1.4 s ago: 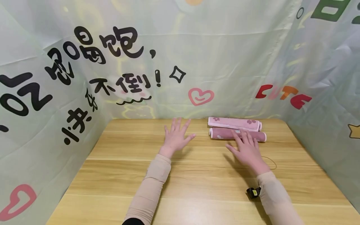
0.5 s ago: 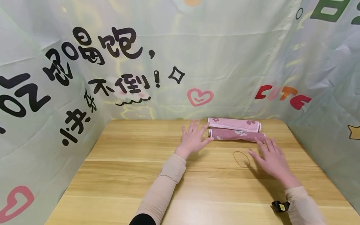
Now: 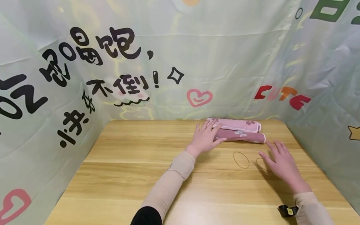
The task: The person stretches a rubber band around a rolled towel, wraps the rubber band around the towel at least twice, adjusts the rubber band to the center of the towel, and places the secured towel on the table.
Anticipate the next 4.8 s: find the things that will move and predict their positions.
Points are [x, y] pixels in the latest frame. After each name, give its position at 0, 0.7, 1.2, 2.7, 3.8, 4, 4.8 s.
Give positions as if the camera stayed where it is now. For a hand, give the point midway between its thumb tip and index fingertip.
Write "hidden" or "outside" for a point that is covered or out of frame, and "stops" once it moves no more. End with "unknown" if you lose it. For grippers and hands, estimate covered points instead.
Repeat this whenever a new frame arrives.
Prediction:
dark pink rolled towel: [237, 136] [237, 136] [237, 136] [237, 136] [235, 138] [234, 138] [229, 137]
thin brown rubber band: [265, 164] [265, 164] [265, 164] [265, 164] [266, 164] [266, 163] [270, 158]
left hand: [228, 131] [240, 132] [245, 132] [254, 140] [248, 141] [247, 141] [242, 138]
right hand: [268, 147] [276, 152] [275, 156] [275, 163] [278, 164] [280, 162] [282, 155]

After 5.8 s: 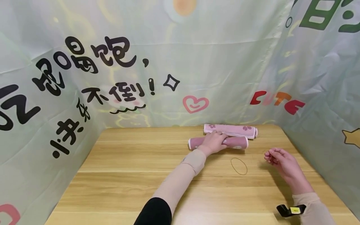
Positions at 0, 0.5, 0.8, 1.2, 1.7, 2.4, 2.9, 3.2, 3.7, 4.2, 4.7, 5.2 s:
dark pink rolled towel: [218, 142] [215, 144] [213, 145] [208, 147] [198, 148] [189, 147] [186, 145] [185, 145] [185, 145] [186, 145] [189, 148] [191, 149]
thin brown rubber band: [270, 159] [273, 154] [271, 155] [266, 155] [261, 154] [247, 153] [232, 152] [225, 151] [218, 149] [213, 146] [213, 144] [213, 142]
left hand: [232, 142] [228, 143] [226, 144] [222, 145] [212, 145] [202, 143] [199, 142] [197, 141] [197, 140] [199, 142] [202, 145] [205, 147]
right hand: [275, 152] [279, 148] [276, 147] [272, 148] [270, 149] [254, 145] [235, 145] [229, 145] [221, 141] [216, 138] stops

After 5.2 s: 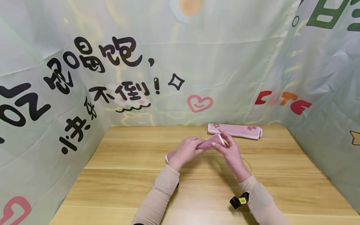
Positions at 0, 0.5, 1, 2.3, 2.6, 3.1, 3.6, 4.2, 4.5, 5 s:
thin brown rubber band: [217, 141] [214, 142] [211, 141] [209, 143] [207, 144] [206, 147] [207, 145] [205, 139] [206, 138] [210, 140]
left hand: [209, 146] [210, 147] [213, 144] [211, 139] [207, 136] [205, 133] [201, 132] [198, 130] [199, 130] [206, 135]
right hand: [220, 137] [217, 140] [216, 141] [219, 143] [217, 148] [211, 154] [225, 151] [227, 136] [224, 138] [224, 138]

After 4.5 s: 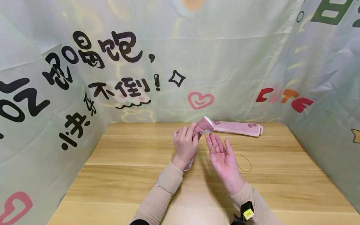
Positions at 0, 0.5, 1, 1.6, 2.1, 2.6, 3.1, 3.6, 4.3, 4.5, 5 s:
thin brown rubber band: [207, 136] [211, 138] [213, 142] [215, 142] [215, 143] [215, 143] [214, 142] [212, 141] [204, 130] [202, 128] [190, 121]
left hand: [200, 128] [207, 133] [211, 139] [214, 144] [214, 144] [214, 141] [211, 139] [210, 138] [201, 132] [198, 130] [190, 125]
right hand: [225, 136] [224, 136] [220, 135] [218, 141] [216, 142] [216, 144] [218, 143] [219, 141] [226, 137] [225, 138] [219, 139]

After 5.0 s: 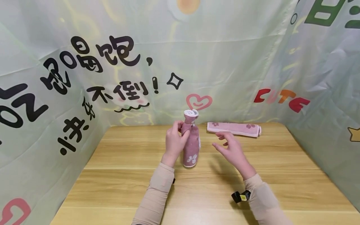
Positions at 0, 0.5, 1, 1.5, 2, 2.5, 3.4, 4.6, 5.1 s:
dark pink rolled towel: [191, 140] [179, 140] [173, 144] [172, 150] [175, 154] [178, 156] [182, 160] [181, 166] [180, 167]
thin brown rubber band: [188, 123] [169, 126] [159, 132] [158, 139] [161, 144] [165, 148] [168, 151] stops
left hand: [188, 127] [170, 124] [161, 128] [159, 134] [161, 140] [165, 141] [169, 152] [170, 148] [168, 145]
right hand: [218, 140] [206, 139] [191, 139] [176, 143] [176, 145] [172, 149] [171, 153] stops

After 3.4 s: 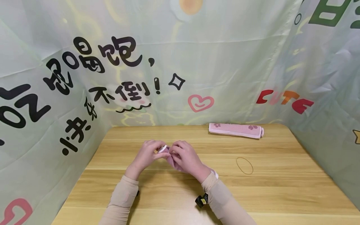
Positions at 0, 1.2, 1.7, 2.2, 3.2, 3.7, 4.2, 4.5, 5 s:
dark pink rolled towel: [183, 161] [182, 167] [182, 168] [183, 170] [183, 165] [184, 157] stops
thin brown rubber band: [169, 152] [170, 152] [170, 153] [171, 153] [173, 156] [177, 153] [177, 153] [176, 153] [173, 152]
left hand: [171, 153] [172, 149] [169, 145] [171, 147] [165, 142] [170, 142] [172, 149] [170, 149] [169, 150]
right hand: [173, 154] [175, 154] [174, 153] [175, 156] [180, 163] [182, 157] [183, 157] [181, 155] [176, 155]

